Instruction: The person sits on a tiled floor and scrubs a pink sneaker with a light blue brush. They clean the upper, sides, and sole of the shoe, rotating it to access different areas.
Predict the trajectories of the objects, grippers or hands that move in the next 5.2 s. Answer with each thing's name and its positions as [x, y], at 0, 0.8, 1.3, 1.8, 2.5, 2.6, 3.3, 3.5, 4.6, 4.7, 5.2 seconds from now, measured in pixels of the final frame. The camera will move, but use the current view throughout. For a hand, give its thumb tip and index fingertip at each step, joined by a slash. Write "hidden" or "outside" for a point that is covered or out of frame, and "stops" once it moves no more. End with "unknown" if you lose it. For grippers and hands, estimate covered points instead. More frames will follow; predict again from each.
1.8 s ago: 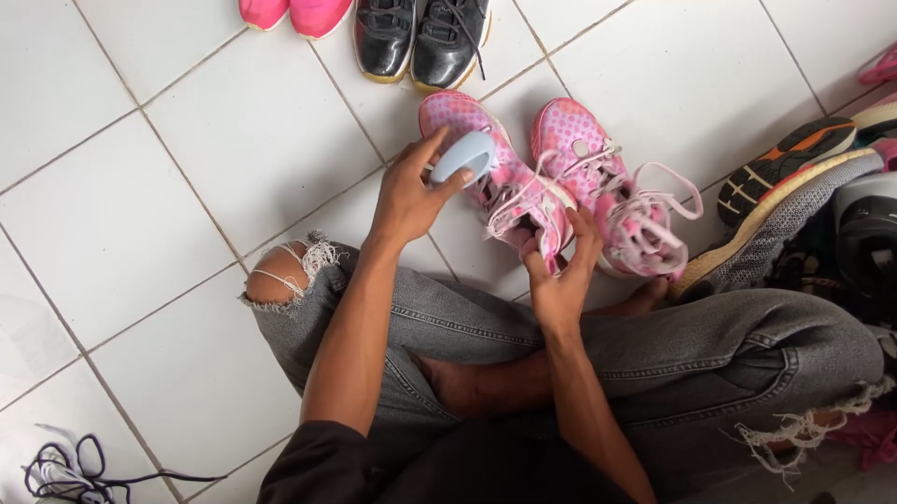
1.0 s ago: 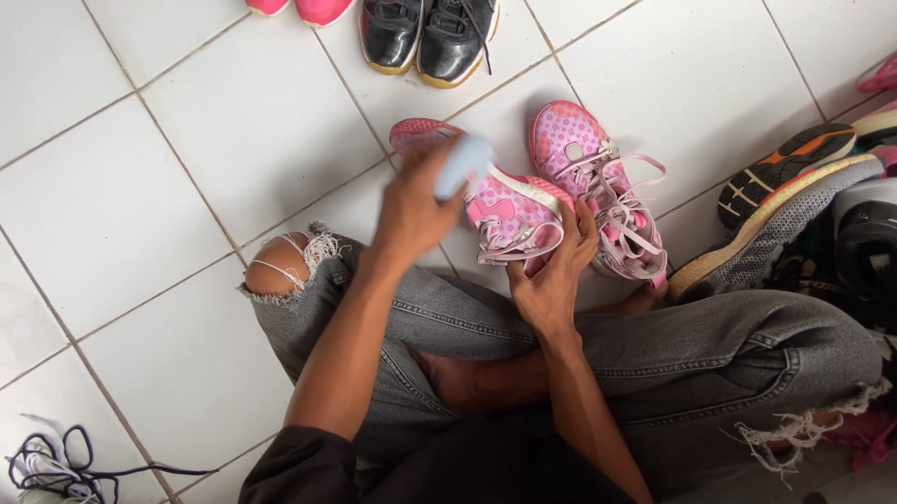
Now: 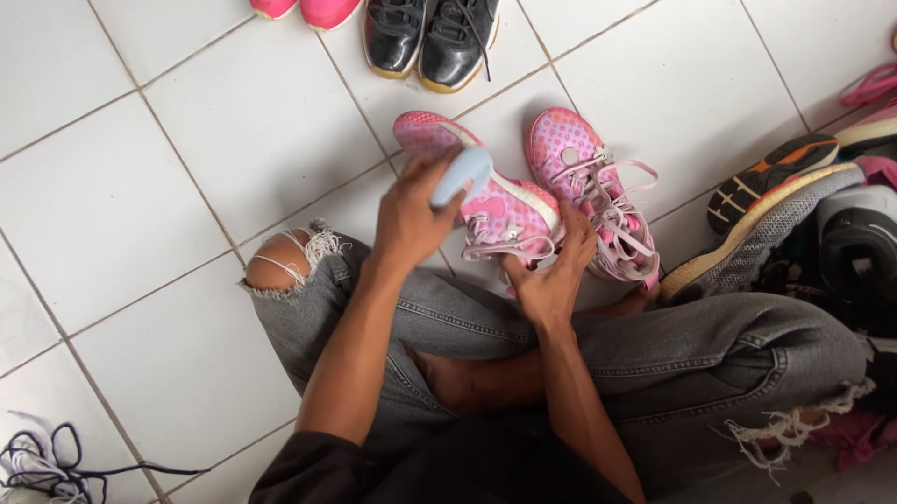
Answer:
pink patterned sneaker: [491, 196] [474, 176] [473, 178] [512, 200] [478, 182] [471, 171] [480, 182] [487, 215] [482, 220] [490, 228] [491, 219]
light blue scrub brush: [462, 176] [502, 212] [519, 219] [490, 185] [475, 209] [484, 201] [497, 202] [486, 180] [448, 171] [480, 193] [436, 161]
left hand: [462, 188]/[459, 142] [497, 236]/[510, 182] [508, 238]/[522, 191] [491, 185]/[484, 162] [459, 210]/[471, 165] [463, 206]/[480, 160] [469, 204]/[488, 156] [456, 196]/[461, 145] [464, 187]/[445, 153] [496, 210]/[474, 162] [450, 179]/[421, 132]
right hand: [508, 259]/[565, 204] [501, 253]/[565, 198] [503, 252]/[570, 198] [514, 245]/[582, 202] [541, 226]/[563, 191] [534, 230]/[558, 194] [534, 236]/[557, 194] [530, 237]/[551, 199] [521, 231]/[549, 211] [526, 229]/[552, 210] [541, 223]/[561, 211]

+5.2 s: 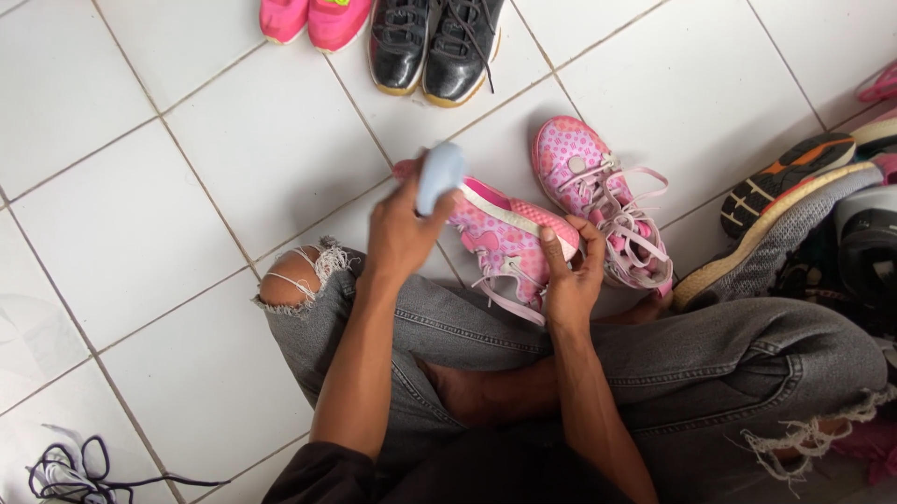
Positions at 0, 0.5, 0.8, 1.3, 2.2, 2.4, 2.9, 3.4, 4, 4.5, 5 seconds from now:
pink patterned sneaker: [498, 231] [500, 232] [505, 227] [516, 227] [510, 222] [514, 221] [516, 215] [503, 195] [506, 208] stops
light blue scrub brush: [440, 176] [455, 183] [452, 170] [447, 149] [419, 136] [471, 170] [471, 155] [511, 222] [536, 255] [481, 169] [509, 183]
left hand: [454, 193]/[425, 148] [463, 201]/[443, 155] [459, 195]/[442, 147] [459, 170]/[439, 127] [430, 151]/[401, 121] [478, 188]/[467, 137] [478, 178]/[469, 159] [511, 247]/[519, 197] [529, 281]/[547, 228] [484, 187]/[475, 152] [504, 203]/[500, 164]
right hand: [547, 233]/[568, 221] [562, 239]/[575, 231] [575, 246]/[577, 242] [585, 255]/[584, 252] [584, 243]/[585, 238] [582, 246]/[585, 240] [582, 240]/[580, 228] [581, 235]/[574, 222] [578, 236]/[574, 225] [581, 233]/[581, 217] [570, 241]/[539, 237]

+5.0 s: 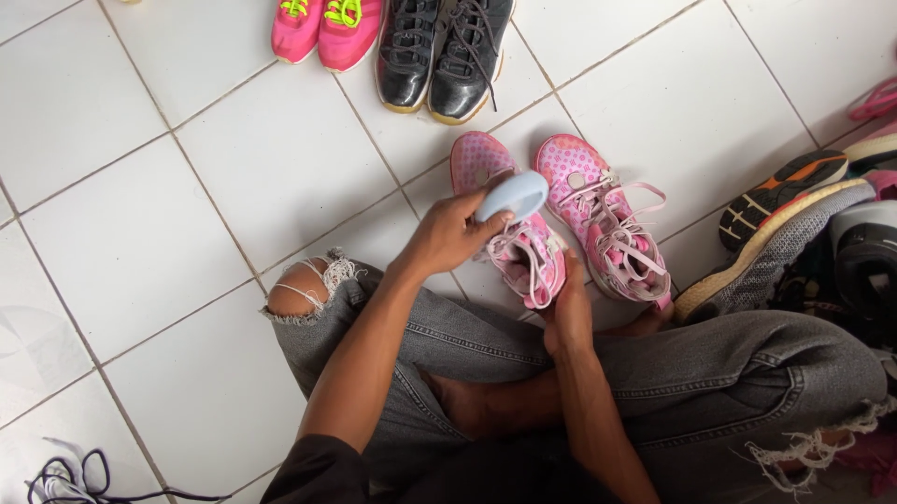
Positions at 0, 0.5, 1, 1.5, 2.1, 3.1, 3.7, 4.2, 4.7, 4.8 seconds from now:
pink patterned sneaker: [510, 227] [510, 223] [530, 219] [542, 220] [527, 203] [542, 214] [533, 204] [543, 211] stops
light blue scrub brush: [512, 197] [491, 188] [470, 173] [511, 196] [546, 230] [496, 209] [518, 236] [504, 227] [510, 252] [498, 233]
left hand: [507, 217]/[503, 179] [496, 202]/[483, 193] [477, 188]/[454, 153] [513, 214]/[501, 181] [534, 254]/[531, 226] [490, 225]/[481, 190] [511, 257]/[513, 220] [493, 241]/[491, 201] [495, 266]/[504, 227] [484, 250]/[487, 213]
right hand: [572, 253]/[540, 249] [575, 250]/[539, 260] [581, 259]/[540, 258] [607, 249]/[543, 243] stops

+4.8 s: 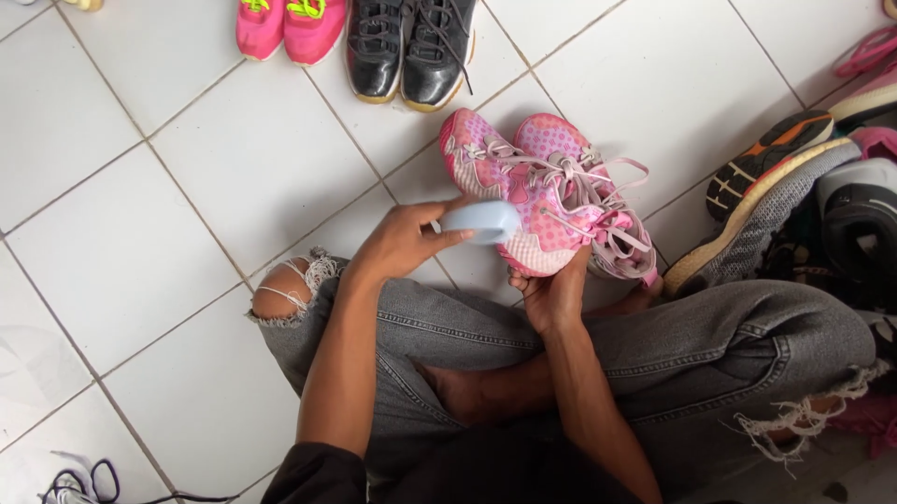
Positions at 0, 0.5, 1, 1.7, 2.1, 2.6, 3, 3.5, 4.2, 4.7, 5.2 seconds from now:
pink patterned sneaker: [523, 193] [519, 192] [519, 192] [519, 216] [520, 217] [504, 193] [501, 188] [499, 187] [485, 179] [497, 178] [509, 159]
light blue scrub brush: [481, 221] [478, 233] [494, 245] [487, 196] [490, 201] [509, 255] [497, 234] [506, 258] [489, 244] [462, 214] [448, 238]
left hand: [467, 239]/[469, 201] [466, 247]/[472, 213] [479, 258]/[482, 222] [477, 212]/[471, 190] [477, 222]/[473, 197] [488, 262]/[501, 221] [470, 237]/[484, 196] [485, 260]/[506, 221] [474, 244]/[484, 209] [448, 220]/[451, 178] [437, 230]/[445, 199]
right hand: [592, 235]/[531, 229] [592, 236]/[533, 230] [586, 234]/[527, 228] [577, 234]/[522, 231] [577, 236]/[524, 228] [568, 233]/[511, 228] [565, 231]/[514, 230] [565, 238]/[521, 228] [546, 230]/[512, 220] [532, 225]/[496, 206] [536, 229]/[521, 170]

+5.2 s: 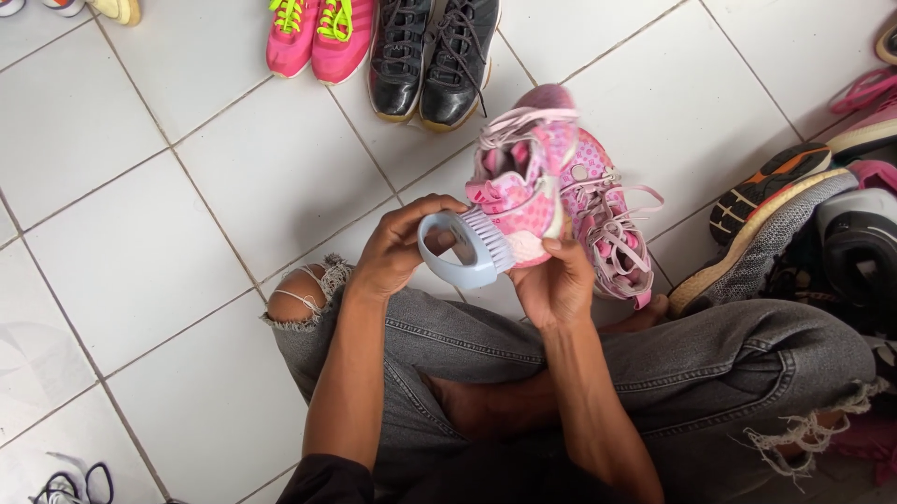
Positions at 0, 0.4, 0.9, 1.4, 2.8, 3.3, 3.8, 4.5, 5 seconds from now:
pink patterned sneaker: [527, 175] [563, 177] [578, 182] [585, 179] [612, 214] [616, 214] [621, 216] [616, 221] [613, 221]
light blue scrub brush: [464, 248] [500, 256] [483, 231] [485, 224] [457, 225] [463, 213] [471, 226] [466, 216] [486, 240]
left hand: [454, 240]/[463, 210] [486, 250]/[497, 222] [465, 237]/[471, 200] [465, 234]/[469, 192] [440, 221]/[445, 202] [477, 229]/[450, 176] [493, 247]/[469, 179] [488, 230]/[461, 172] [506, 255]/[484, 199]
right hand: [551, 242]/[537, 186] [581, 235]/[562, 182] [553, 244]/[568, 209] [548, 246]/[576, 215] [576, 239]/[582, 200] [592, 240]/[586, 195] [587, 240]/[586, 198] [584, 242]/[579, 205] [565, 235]/[580, 206]

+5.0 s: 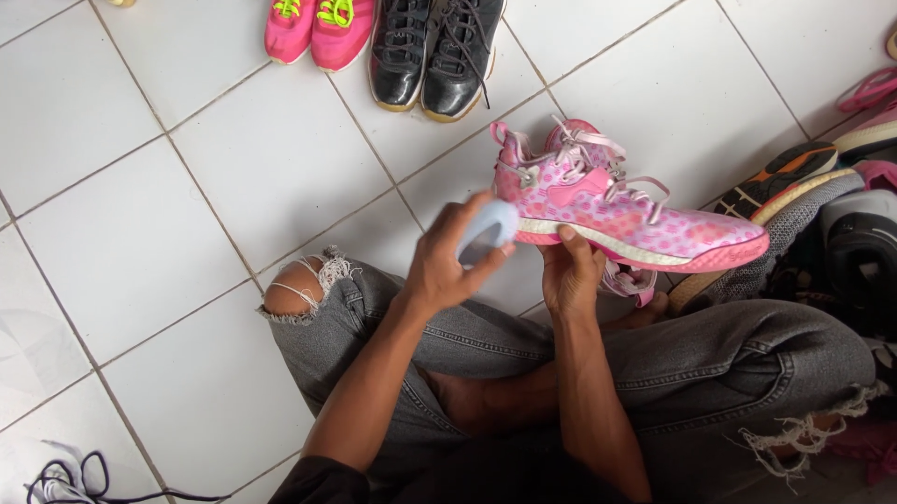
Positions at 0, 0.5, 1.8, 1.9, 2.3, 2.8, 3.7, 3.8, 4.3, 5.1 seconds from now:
pink patterned sneaker: [617, 217] [598, 214] [560, 201] [558, 200] [547, 191] [541, 192] [525, 191] [524, 192] [519, 192] [526, 217]
light blue scrub brush: [488, 234] [490, 228] [473, 213] [485, 211] [471, 206] [518, 244] [522, 258] [495, 235] [519, 264] [480, 237]
left hand: [508, 250]/[487, 192] [509, 246]/[487, 188] [494, 222]/[458, 176] [502, 225]/[473, 175] [488, 217]/[461, 170] [526, 271]/[518, 203] [532, 291]/[519, 216] [506, 254]/[484, 189] [525, 300]/[514, 226] [492, 253]/[475, 192]
right hand: [568, 230]/[583, 201] [536, 231]/[556, 206] [580, 238]/[650, 213] [578, 237]/[642, 216] [588, 229]/[633, 214] [577, 233]/[628, 211] [578, 256]/[597, 215] [573, 258]/[595, 216] [557, 264]/[586, 213] [637, 243]/[602, 190]

